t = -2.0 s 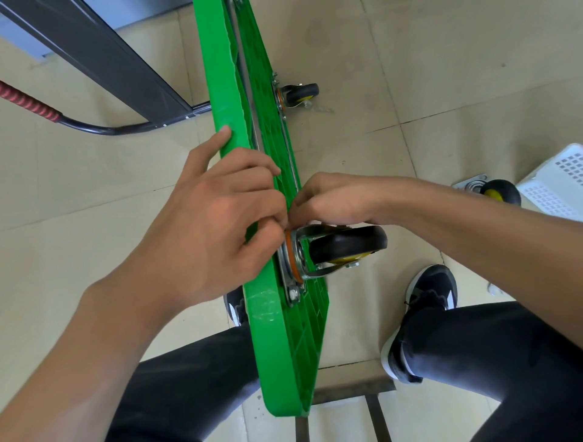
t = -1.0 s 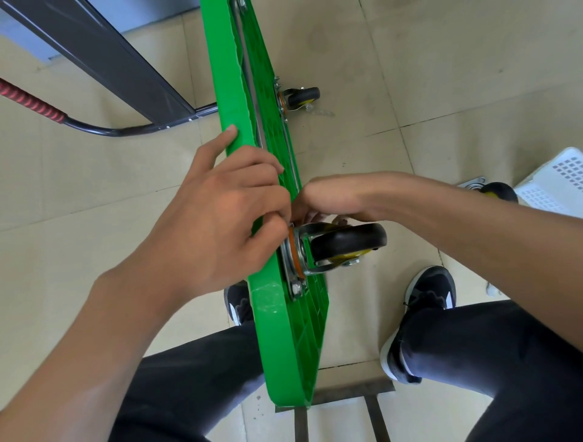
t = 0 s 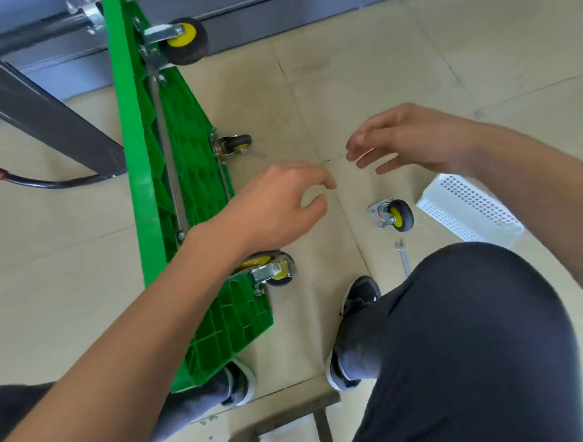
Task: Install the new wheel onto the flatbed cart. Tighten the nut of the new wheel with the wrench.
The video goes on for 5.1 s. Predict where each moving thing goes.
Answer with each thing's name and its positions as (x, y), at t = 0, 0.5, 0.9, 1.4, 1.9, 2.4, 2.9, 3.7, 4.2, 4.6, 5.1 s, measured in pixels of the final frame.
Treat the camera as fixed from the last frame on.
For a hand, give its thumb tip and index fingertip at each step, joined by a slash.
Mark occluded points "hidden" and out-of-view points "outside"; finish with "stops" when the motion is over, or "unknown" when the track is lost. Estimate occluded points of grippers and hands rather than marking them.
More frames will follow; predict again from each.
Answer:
silver open-end wrench: (404, 260) (404, 260) (404, 260) (409, 258) (410, 273) (418, 213) (436, 158) (244, 274) (226, 303) (217, 304) (213, 311)
left hand: (325, 195)/(335, 185) (401, 230)/(408, 224) (388, 244)/(394, 243) (384, 253)/(391, 253) (387, 249)/(397, 247) (383, 227)/(397, 223) (305, 183)/(330, 167) (177, 252)/(189, 234) (180, 251)/(191, 238) (183, 278)/(188, 265) (175, 300)/(182, 262)
right hand: (358, 140)/(350, 152) (437, 233)/(432, 231) (418, 266)/(420, 265) (413, 268)/(414, 268) (406, 276)/(409, 286) (422, 204)/(406, 209) (417, 151)/(417, 170) (259, 274)/(244, 264) (242, 308)/(233, 297) (228, 310)/(222, 293) (222, 317)/(218, 302)

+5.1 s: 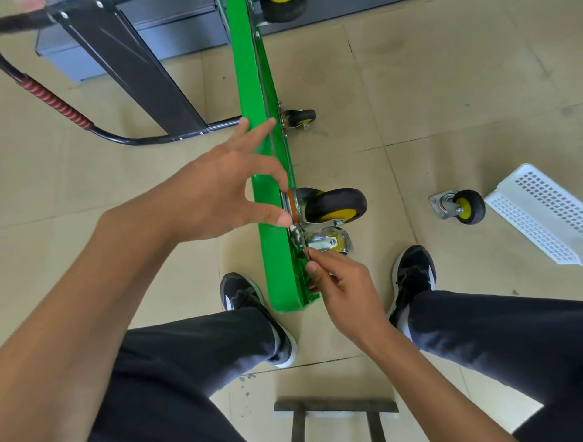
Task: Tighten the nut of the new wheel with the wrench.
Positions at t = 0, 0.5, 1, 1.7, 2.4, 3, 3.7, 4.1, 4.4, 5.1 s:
silver open-end wrench: (305, 251) (312, 255) (313, 254) (311, 257) (318, 255) (350, 287) (312, 245) (308, 245) (308, 244) (341, 270)
right hand: (310, 259)/(299, 249) (316, 260)/(305, 255) (316, 262)/(307, 251) (314, 266)/(302, 270) (324, 265)/(309, 257) (326, 254)/(320, 277) (315, 253)/(307, 239) (311, 252)/(302, 251) (309, 251)/(303, 261) (333, 251)/(318, 261)

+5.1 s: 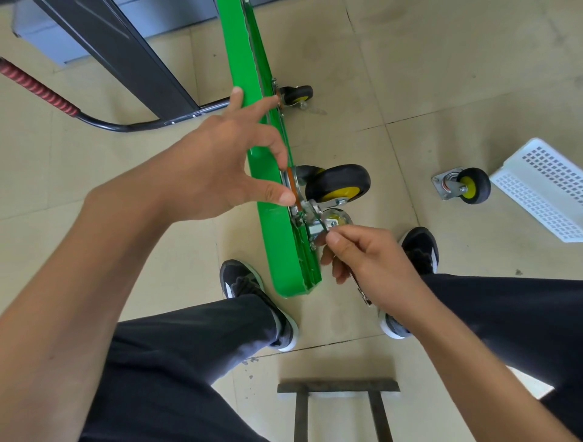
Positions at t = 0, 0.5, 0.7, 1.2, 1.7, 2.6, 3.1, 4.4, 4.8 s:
silver open-end wrench: (340, 255) (309, 228) (318, 252) (317, 259) (344, 268) (308, 225) (306, 229) (323, 273) (345, 271)
right hand: (331, 236)/(315, 246) (310, 233)/(303, 241) (310, 238)/(300, 244) (304, 238)/(298, 246) (304, 218)/(305, 255) (307, 230)/(306, 242) (307, 237)/(303, 248) (299, 232)/(307, 264) (316, 232)/(310, 261)

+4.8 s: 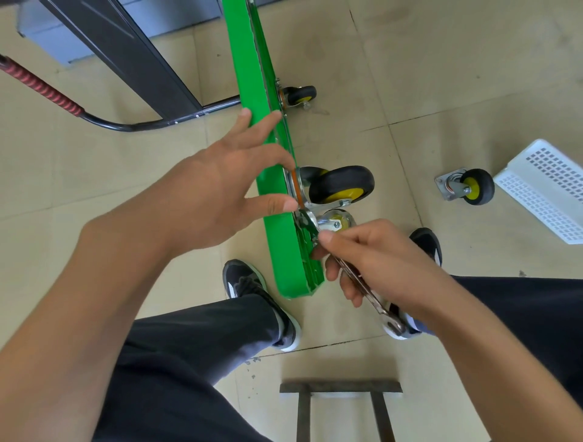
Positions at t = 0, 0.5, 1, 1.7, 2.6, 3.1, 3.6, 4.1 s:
silver open-end wrench: (351, 272) (310, 229) (317, 260) (356, 265) (308, 229) (328, 273) (342, 254) (310, 231)
right hand: (322, 232)/(316, 262) (317, 238)/(305, 242) (306, 238)/(304, 259) (320, 222)/(317, 255) (311, 236)/(305, 249) (304, 225)/(315, 262) (324, 234)/(318, 255) (312, 235)/(300, 242)

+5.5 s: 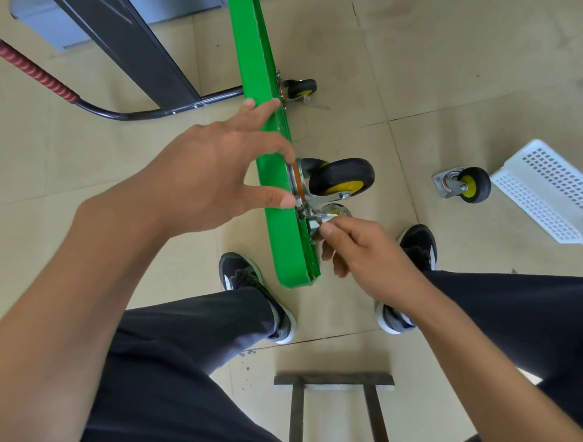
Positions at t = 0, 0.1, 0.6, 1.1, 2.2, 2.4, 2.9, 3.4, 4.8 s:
silver open-end wrench: (326, 231) (316, 227) (307, 225) (318, 268) (321, 250) (319, 252) (343, 265) (328, 228) (330, 268)
right hand: (325, 226)/(318, 245) (319, 229)/(313, 246) (303, 220)/(302, 243) (296, 215)/(310, 257) (305, 219)/(307, 249) (303, 218)/(308, 250) (300, 200)/(314, 243) (323, 222)/(323, 247) (300, 213)/(305, 244)

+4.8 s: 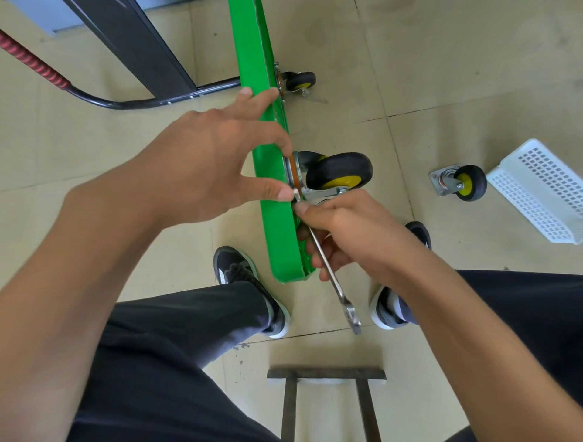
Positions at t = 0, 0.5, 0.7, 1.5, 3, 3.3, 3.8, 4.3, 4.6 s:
silver open-end wrench: (326, 262) (335, 247) (313, 218) (330, 262) (319, 260) (334, 258) (354, 256) (322, 246) (319, 245)
right hand: (297, 207)/(302, 238) (318, 217)/(310, 225) (308, 216)/(300, 220) (300, 204)/(303, 240) (294, 212)/(306, 244) (293, 197)/(303, 235) (337, 221)/(331, 240) (307, 222)/(312, 242) (304, 220)/(304, 238)

